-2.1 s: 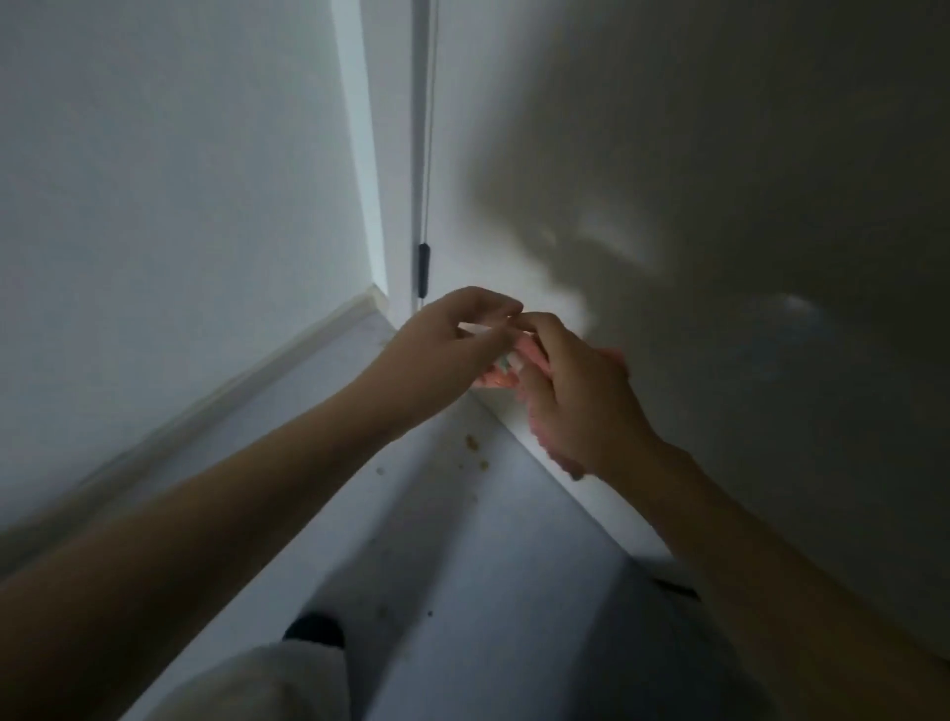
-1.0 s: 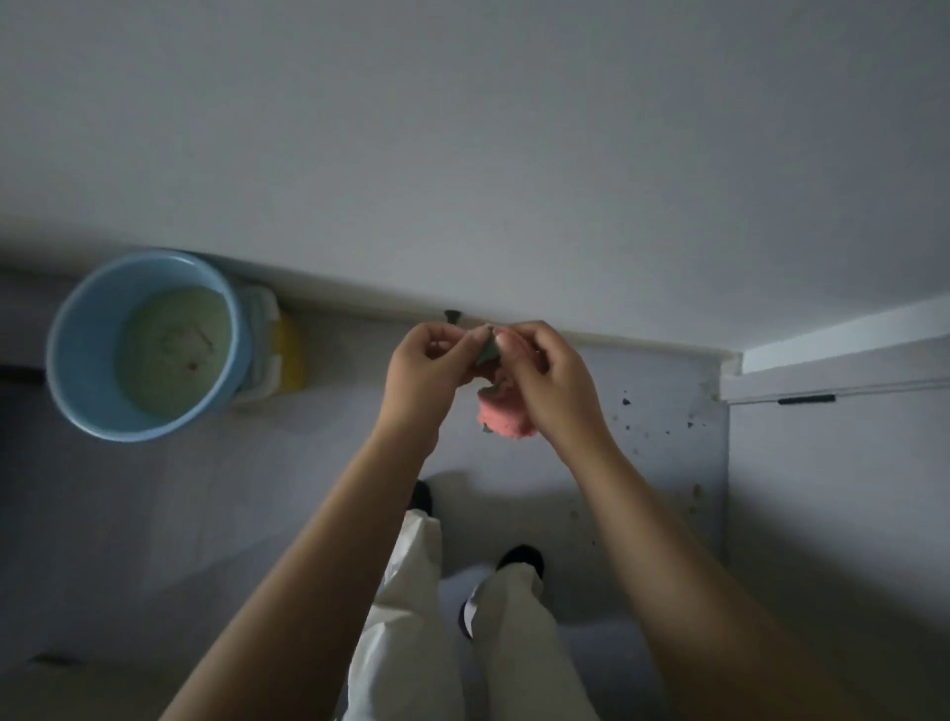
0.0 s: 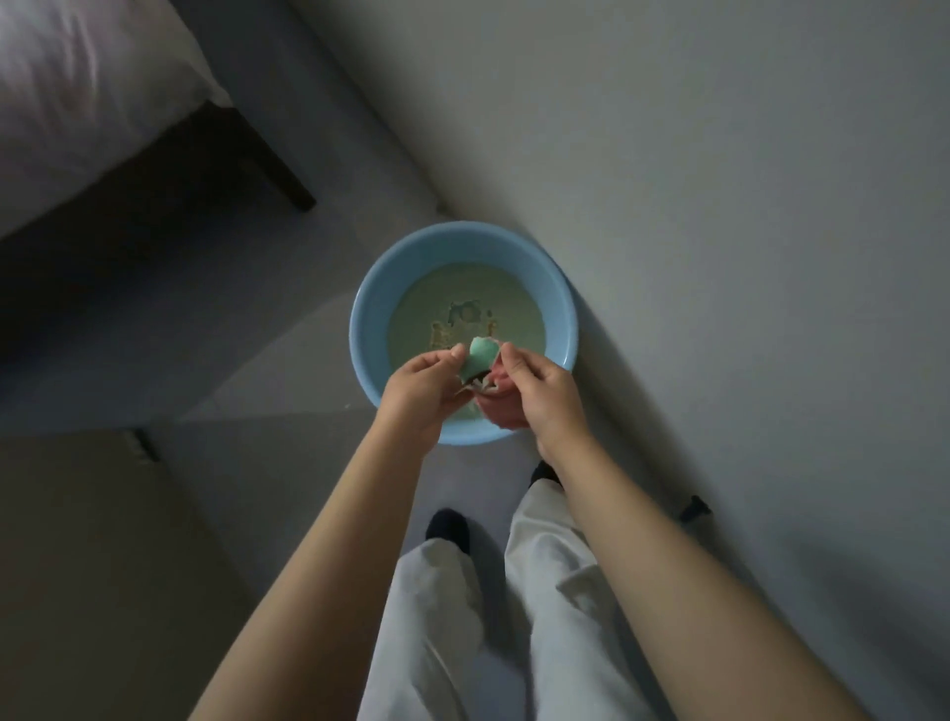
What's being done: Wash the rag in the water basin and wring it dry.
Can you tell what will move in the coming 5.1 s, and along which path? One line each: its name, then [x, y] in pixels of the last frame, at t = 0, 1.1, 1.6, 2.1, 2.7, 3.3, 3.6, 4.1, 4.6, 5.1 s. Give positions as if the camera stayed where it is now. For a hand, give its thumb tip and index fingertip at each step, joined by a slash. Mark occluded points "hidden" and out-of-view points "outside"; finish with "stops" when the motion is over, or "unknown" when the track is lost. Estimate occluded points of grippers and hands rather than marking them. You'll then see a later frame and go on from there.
green and pink rag: [488, 379] [444, 333] [453, 329] [453, 332] [461, 336] [450, 323] [453, 320] [457, 340] [448, 325] [462, 341]
left hand: [464, 353]/[467, 363] [429, 308]/[440, 331] [441, 306]/[444, 326] [438, 304]/[440, 323] [438, 309]/[450, 332] [443, 302]/[451, 317] [431, 301]/[449, 327] [432, 325]/[426, 326] [432, 301]/[452, 321] [429, 328]/[427, 336]
right hand: [501, 343]/[490, 359] [456, 323]/[448, 338] [464, 307]/[459, 334] [458, 309]/[447, 319] [476, 314]/[466, 333] [450, 302]/[439, 316] [465, 298]/[454, 320] [481, 322]/[485, 331] [450, 298]/[441, 315] [486, 325]/[493, 333]

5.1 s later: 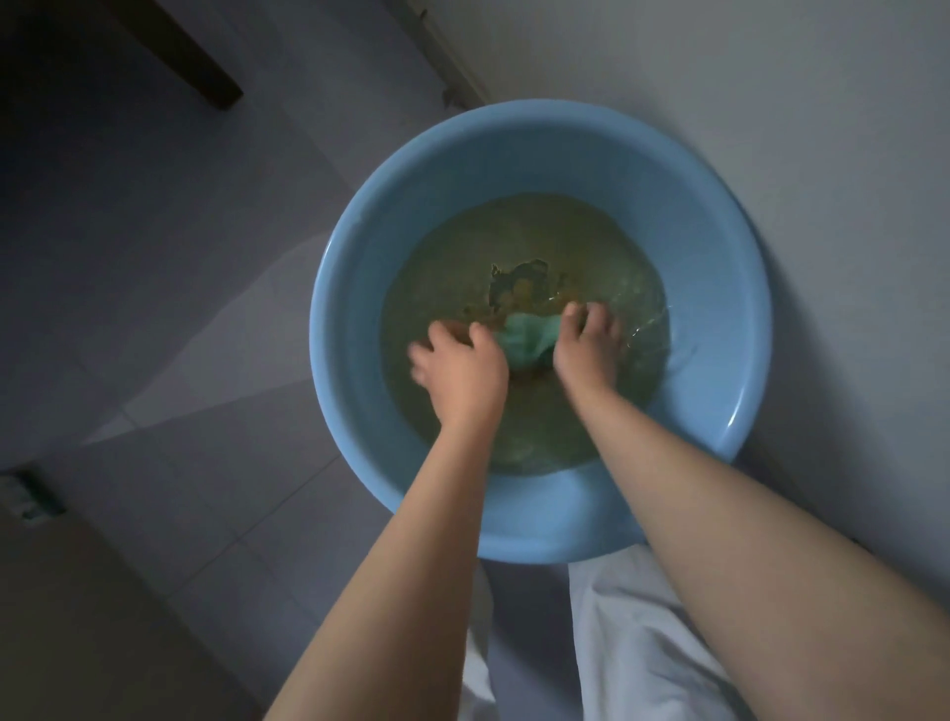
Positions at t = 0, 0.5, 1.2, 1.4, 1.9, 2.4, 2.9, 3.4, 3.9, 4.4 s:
green and pink rag: [527, 339] [512, 328] [526, 358] [542, 342] [543, 315] [521, 320] [516, 321] [534, 325] [544, 343] [567, 340]
left hand: [469, 323]/[463, 333] [484, 295]/[493, 307] [472, 327]/[459, 329] [497, 284]/[535, 279] [543, 293]/[534, 309] [511, 291]/[490, 290] [489, 258]/[534, 261] [505, 273]/[545, 277] [513, 284]/[558, 297] [490, 295]/[528, 308]
right hand: [571, 308]/[575, 318] [520, 286]/[508, 329] [576, 317]/[556, 336] [575, 268]/[533, 308] [562, 295]/[564, 289] [538, 286]/[517, 288] [530, 272]/[519, 305] [537, 272]/[524, 314] [554, 280]/[524, 320] [550, 300]/[540, 291]

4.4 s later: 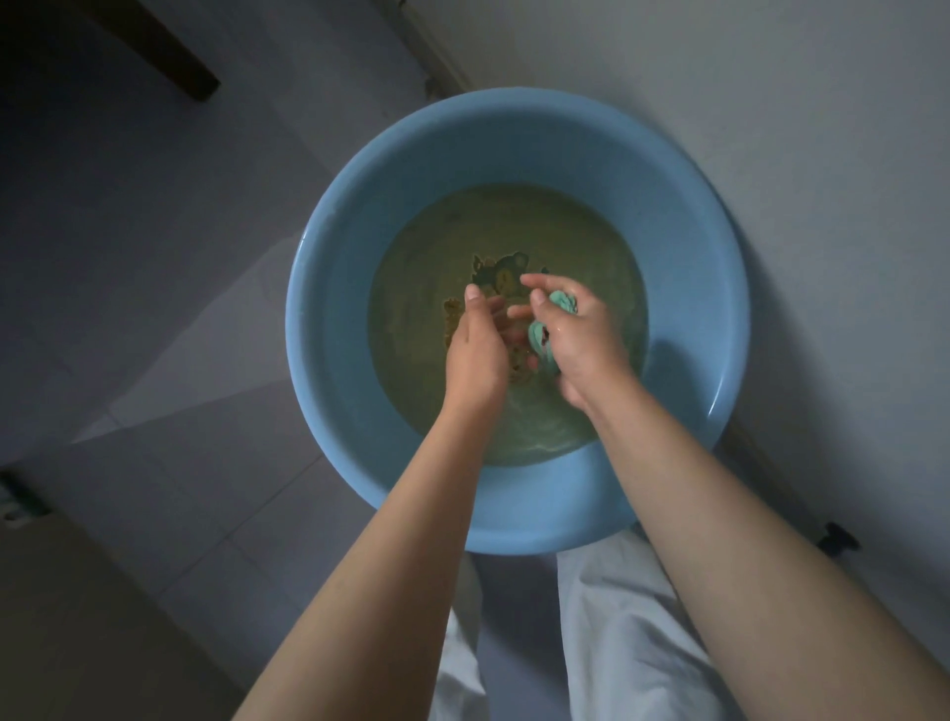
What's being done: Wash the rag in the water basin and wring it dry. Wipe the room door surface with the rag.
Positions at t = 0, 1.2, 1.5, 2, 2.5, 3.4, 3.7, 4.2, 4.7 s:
green and pink rag: [548, 330] [570, 289] hidden hidden hidden hidden hidden hidden hidden
left hand: [469, 286]/[509, 299] [551, 281]/[558, 268] unknown
right hand: [530, 290]/[520, 282] [577, 288]/[588, 212] unknown

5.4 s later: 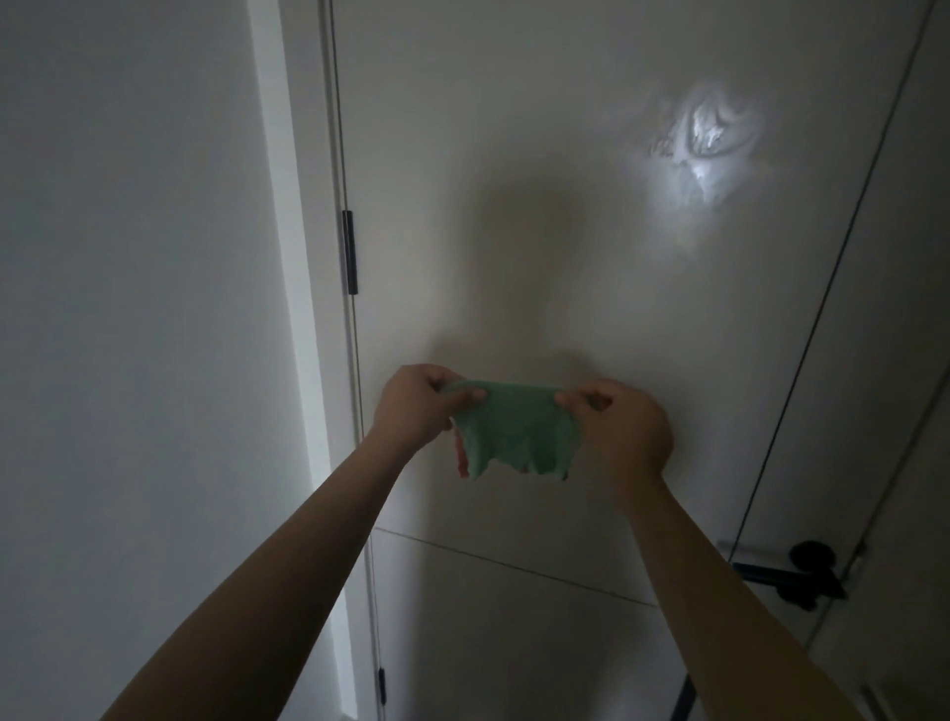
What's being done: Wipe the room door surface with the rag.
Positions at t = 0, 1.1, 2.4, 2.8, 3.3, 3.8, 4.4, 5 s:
green and pink rag: [515, 427] [588, 130] [484, 74] [447, 46] [452, 36] [514, 33] outside [732, 8]
left hand: [482, 387]/[473, 395] [525, 147]/[517, 156] [408, 38]/outside [379, 31]/outside [394, 25]/outside [404, 18]/outside outside outside
right hand: [563, 385]/[573, 389] [560, 124]/[604, 76] [457, 100]/[455, 36] [426, 59]/[415, 0] [431, 54]/[421, 6] [494, 48]/outside outside [690, 24]/outside

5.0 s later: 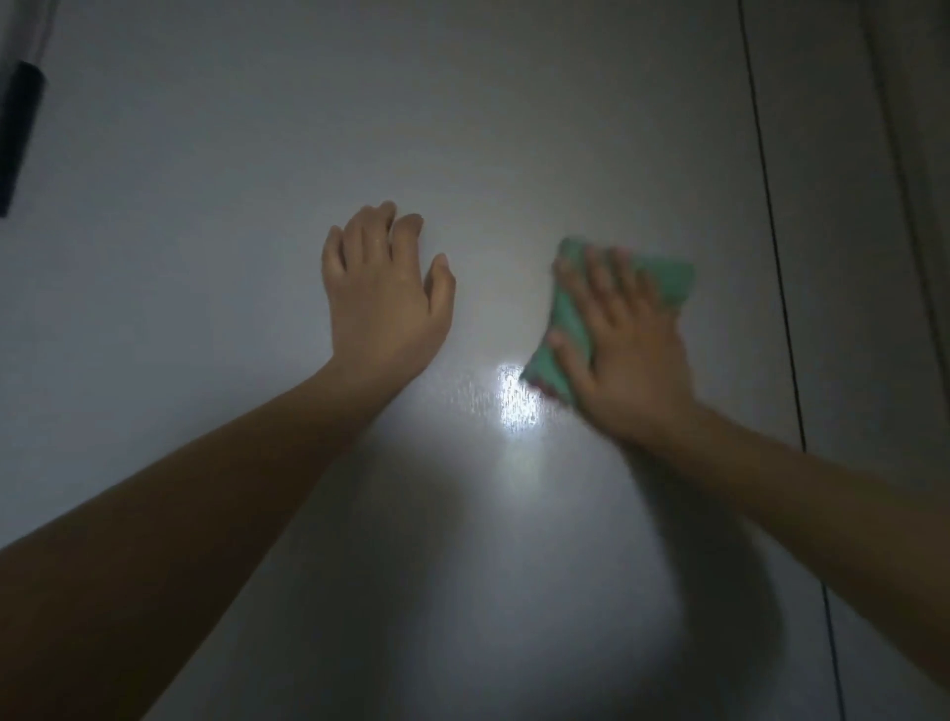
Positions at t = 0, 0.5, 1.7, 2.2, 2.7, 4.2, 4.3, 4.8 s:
green and pink rag: [601, 318] [615, 449] [889, 430] [822, 505] [732, 565] [278, 650] [257, 711] outside
left hand: [430, 258]/[407, 225] [514, 312]/[495, 264] [625, 411]/[615, 354] [637, 460]/[627, 397] [574, 535]/[560, 458] [102, 615]/[97, 524] [72, 632]/[70, 537] [1, 664]/[9, 565]
right hand: [558, 329]/[574, 260] [570, 459]/[568, 383] [843, 418]/[862, 361] [737, 497]/[810, 426] [654, 570]/[700, 488] [223, 717]/[217, 602] outside/[188, 669] outside

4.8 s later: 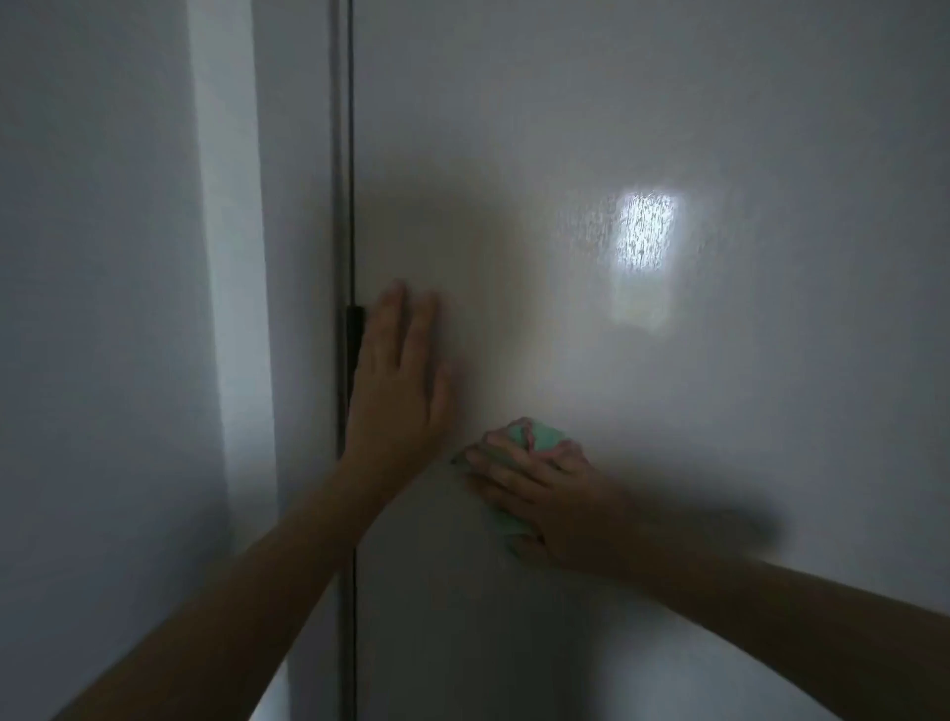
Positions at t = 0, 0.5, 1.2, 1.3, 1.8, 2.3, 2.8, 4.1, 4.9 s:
green and pink rag: [520, 479] [545, 508] [945, 329] [933, 343] outside outside outside outside outside
left hand: [445, 355]/[422, 292] [453, 395]/[437, 329] [621, 445]/[592, 373] [682, 454]/[650, 380] [883, 494]/[828, 410] [935, 478]/[900, 404] outside outside [851, 683]/[858, 626]
right hand: [512, 536]/[472, 468] [519, 548]/[494, 482] [880, 324]/[947, 248] [863, 343]/[927, 272] outside outside outside outside outside

